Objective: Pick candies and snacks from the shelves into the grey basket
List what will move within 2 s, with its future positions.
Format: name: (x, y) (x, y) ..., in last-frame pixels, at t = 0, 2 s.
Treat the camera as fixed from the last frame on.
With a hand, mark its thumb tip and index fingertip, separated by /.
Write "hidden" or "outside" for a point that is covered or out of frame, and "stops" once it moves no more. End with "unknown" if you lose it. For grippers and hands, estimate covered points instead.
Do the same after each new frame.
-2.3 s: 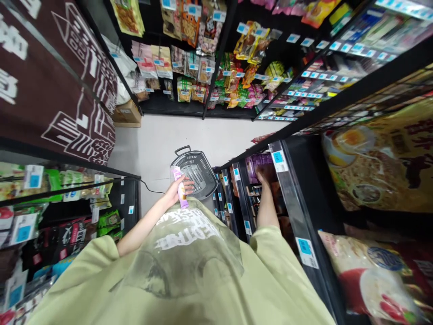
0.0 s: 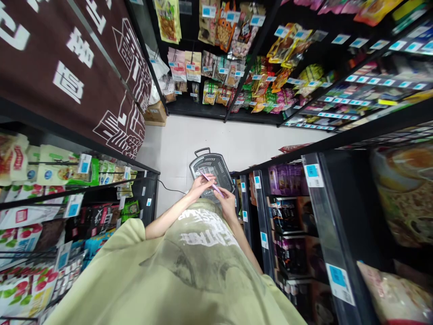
pink-purple snack stick packet: (212, 184) (283, 181)
left hand: (214, 180)/(213, 174) (219, 187)/(219, 187)
right hand: (215, 191)/(216, 187) (287, 181)/(292, 183)

